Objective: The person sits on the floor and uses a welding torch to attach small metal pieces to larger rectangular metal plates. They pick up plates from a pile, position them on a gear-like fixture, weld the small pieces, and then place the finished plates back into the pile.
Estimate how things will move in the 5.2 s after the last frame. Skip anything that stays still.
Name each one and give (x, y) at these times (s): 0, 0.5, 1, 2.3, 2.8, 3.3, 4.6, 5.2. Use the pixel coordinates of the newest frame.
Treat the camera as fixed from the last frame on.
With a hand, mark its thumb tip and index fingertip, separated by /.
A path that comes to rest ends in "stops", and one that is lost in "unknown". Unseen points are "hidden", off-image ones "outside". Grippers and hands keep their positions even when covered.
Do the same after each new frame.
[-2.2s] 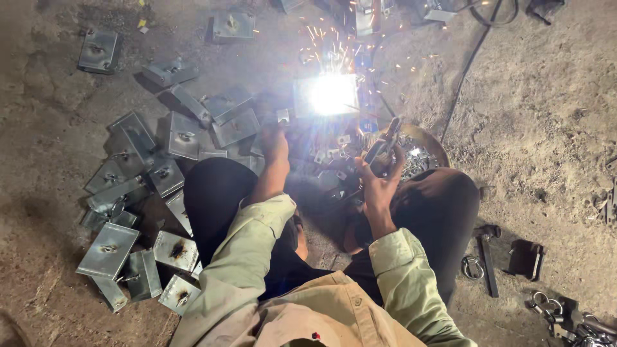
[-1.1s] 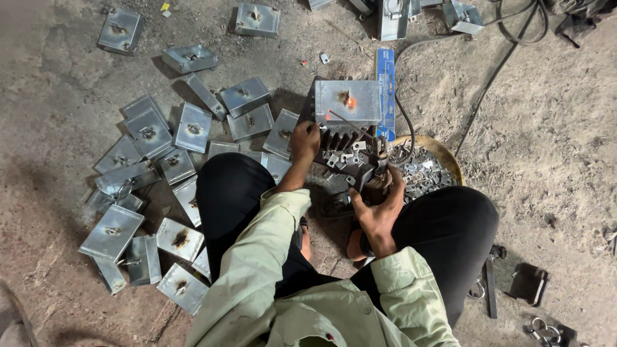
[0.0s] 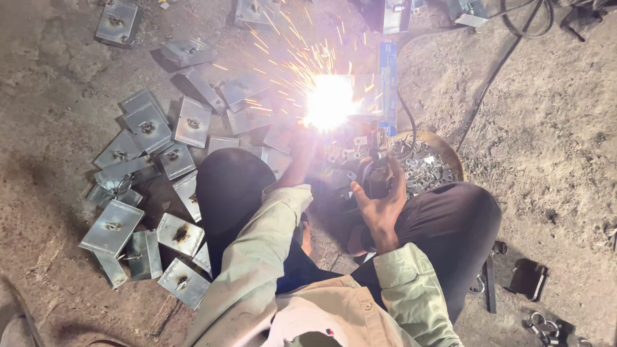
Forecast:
welding electrode holder with rod: (374, 172) (375, 169) (367, 168) (417, 187) (415, 184) (410, 168) (392, 171) (393, 170)
rectangular metal plate with central loop: (348, 95) (348, 95) (348, 95) (354, 104) (334, 115) (328, 100) (343, 103) (340, 101)
left hand: (312, 126)/(309, 123) (316, 122)/(311, 122) (316, 119)/(316, 120) (316, 92)/(305, 84) (302, 132)/(307, 133) (307, 122)/(309, 121) (328, 124)/(320, 107) (323, 124)/(321, 112)
right hand: (354, 184)/(390, 157) (355, 183)/(388, 155) (350, 187)/(380, 157) (437, 183)/(413, 175) (434, 185)/(416, 176) (384, 186)/(427, 163) (372, 186)/(403, 152) (371, 187)/(404, 154)

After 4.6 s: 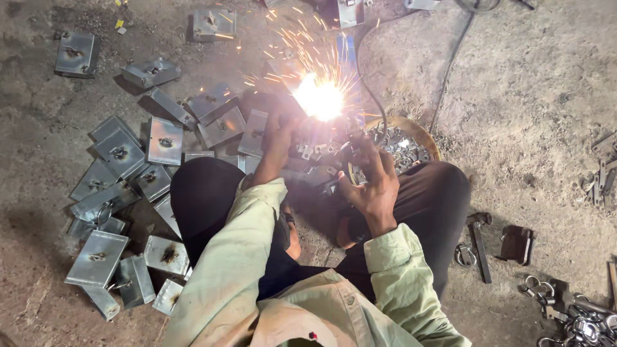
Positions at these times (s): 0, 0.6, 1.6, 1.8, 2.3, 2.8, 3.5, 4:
welding electrode holder with rod: (359, 154) (360, 153) (421, 152) (421, 150) (418, 148) (411, 151) (387, 147) (371, 151)
left hand: (296, 121)/(286, 105) (292, 122)/(289, 110) (327, 151)/(323, 153) (324, 160)/(318, 157) (326, 154)/(329, 150) (285, 126)/(283, 128) (300, 128)/(288, 126) (296, 123)/(292, 125)
right hand: (344, 173)/(365, 134) (343, 174)/(367, 136) (393, 161)/(437, 148) (395, 161)/(435, 148) (391, 161)/(432, 145) (387, 165)/(426, 147) (364, 164)/(403, 141) (348, 171)/(388, 142)

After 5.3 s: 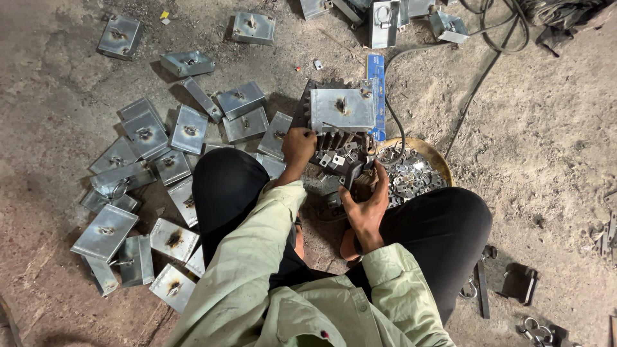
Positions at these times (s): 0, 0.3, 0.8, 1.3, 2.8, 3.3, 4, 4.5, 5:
welding electrode holder with rod: (362, 173) (360, 174) (357, 172) (361, 170) (395, 180) (391, 188) (393, 187) (378, 171) (372, 175)
rectangular metal plate with central loop: (342, 108) (342, 108) (342, 108) (342, 108) (340, 108) (324, 120) (330, 85) (322, 94) (317, 94)
left hand: (313, 133)/(311, 133) (314, 132)/(312, 135) (311, 133)/(303, 131) (310, 130)/(300, 126) (310, 114)/(296, 113) (294, 117)/(292, 119) (312, 111)/(312, 112) (315, 127)/(316, 120) (302, 122)/(305, 120)
right hand: (342, 189)/(379, 161) (342, 189)/(377, 160) (337, 188)/(372, 158) (343, 186)/(376, 157) (412, 173)/(399, 169) (406, 181)/(394, 180) (404, 179)/(394, 182) (358, 185)/(395, 163) (351, 189)/(389, 167)

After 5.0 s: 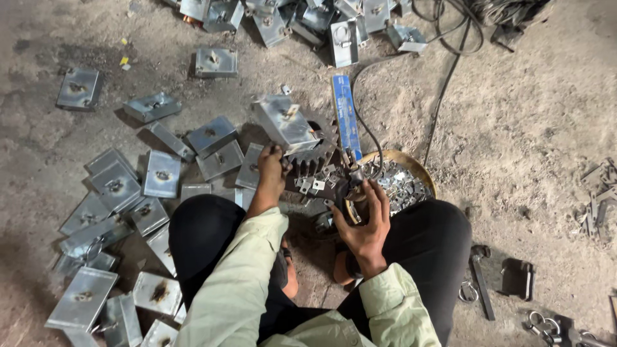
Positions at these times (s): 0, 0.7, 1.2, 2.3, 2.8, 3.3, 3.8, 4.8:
welding electrode holder with rod: (353, 191) (341, 193) (347, 189) (379, 181) (385, 176) (385, 174) (373, 186) (350, 166)
rectangular metal plate with central loop: (286, 122) (295, 117) (295, 120) (282, 127) (291, 24) hidden hidden hidden
left hand: (280, 149)/(282, 146) (285, 148)/(285, 142) (283, 145)/(286, 144) (276, 152)/(279, 148) (281, 77)/(282, 66) (215, 87)/(190, 65) (160, 331)/(152, 332) (211, 258)/(181, 284)
right hand: (336, 207)/(367, 181) (331, 204)/(355, 178) (332, 203)/(355, 173) (359, 191)/(390, 178) (371, 180)/(396, 171) (380, 189)/(395, 177) (386, 181)/(367, 173) (363, 170)/(351, 158)

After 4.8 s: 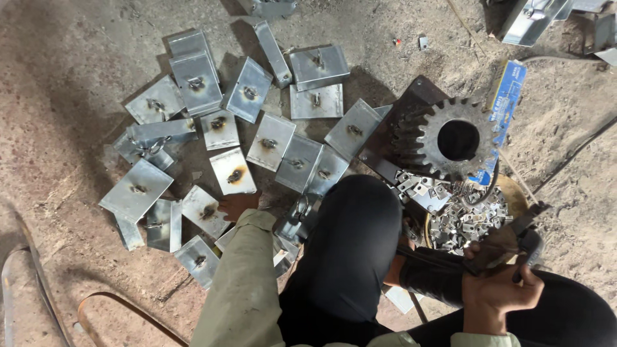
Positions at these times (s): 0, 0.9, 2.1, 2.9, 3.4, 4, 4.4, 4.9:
welding electrode holder with rod: (506, 243) (544, 307) (536, 304) (532, 296) (526, 291) (500, 269) (523, 266) (510, 257)
rectangular metal plate with central loop: hidden (554, 129) (505, 180) (517, 178) stops
small metal tab with hole: hidden hidden hidden hidden (424, 167) (428, 160) (432, 157) (424, 142)
left hand: (261, 191)/(223, 200) (427, 142)/(428, 71) (419, 147)/(437, 107) (386, 178)/(389, 168) (423, 171)/(415, 164) (430, 164)/(427, 159) (439, 156)/(434, 155) (426, 144)/(426, 145)
right hand: (528, 268)/(509, 231) (556, 341)/(543, 294) (548, 333)/(532, 292) (546, 323)/(524, 281) (543, 313)/(523, 280) (511, 284)/(500, 262) (485, 262)/(545, 269) (466, 258)/(543, 260)

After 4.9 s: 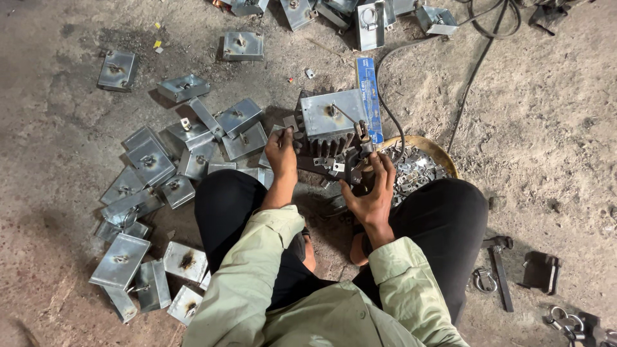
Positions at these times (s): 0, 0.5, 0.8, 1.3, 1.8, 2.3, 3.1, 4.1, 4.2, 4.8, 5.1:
welding electrode holder with rod: (361, 164) (358, 168) (361, 166) (394, 169) (369, 178) (362, 182) (356, 173) (355, 172) (355, 170) (388, 182) (392, 181)
small metal tab with hole: (287, 129) (279, 127) (278, 128) (311, 140) (314, 139) (315, 141) hidden hidden hidden hidden hidden
left hand: (289, 130)/(291, 130) (279, 132)/(283, 137) (279, 133)/(282, 139) (310, 142)/(308, 143) (313, 144)/(312, 145) (313, 144)/(313, 145) (307, 143)/(305, 140) (304, 143)/(298, 140) (304, 144)/(301, 138) (307, 141)/(309, 144) (308, 140)/(309, 142)
right hand: (342, 183)/(374, 152) (344, 182)/(374, 154) (344, 183)/(374, 155) (377, 183)/(406, 165) (348, 192)/(379, 171) (344, 194)/(375, 174) (339, 188)/(367, 165) (338, 183)/(362, 161) (338, 183)/(361, 161) (401, 175)/(393, 166) (411, 177)/(393, 170)

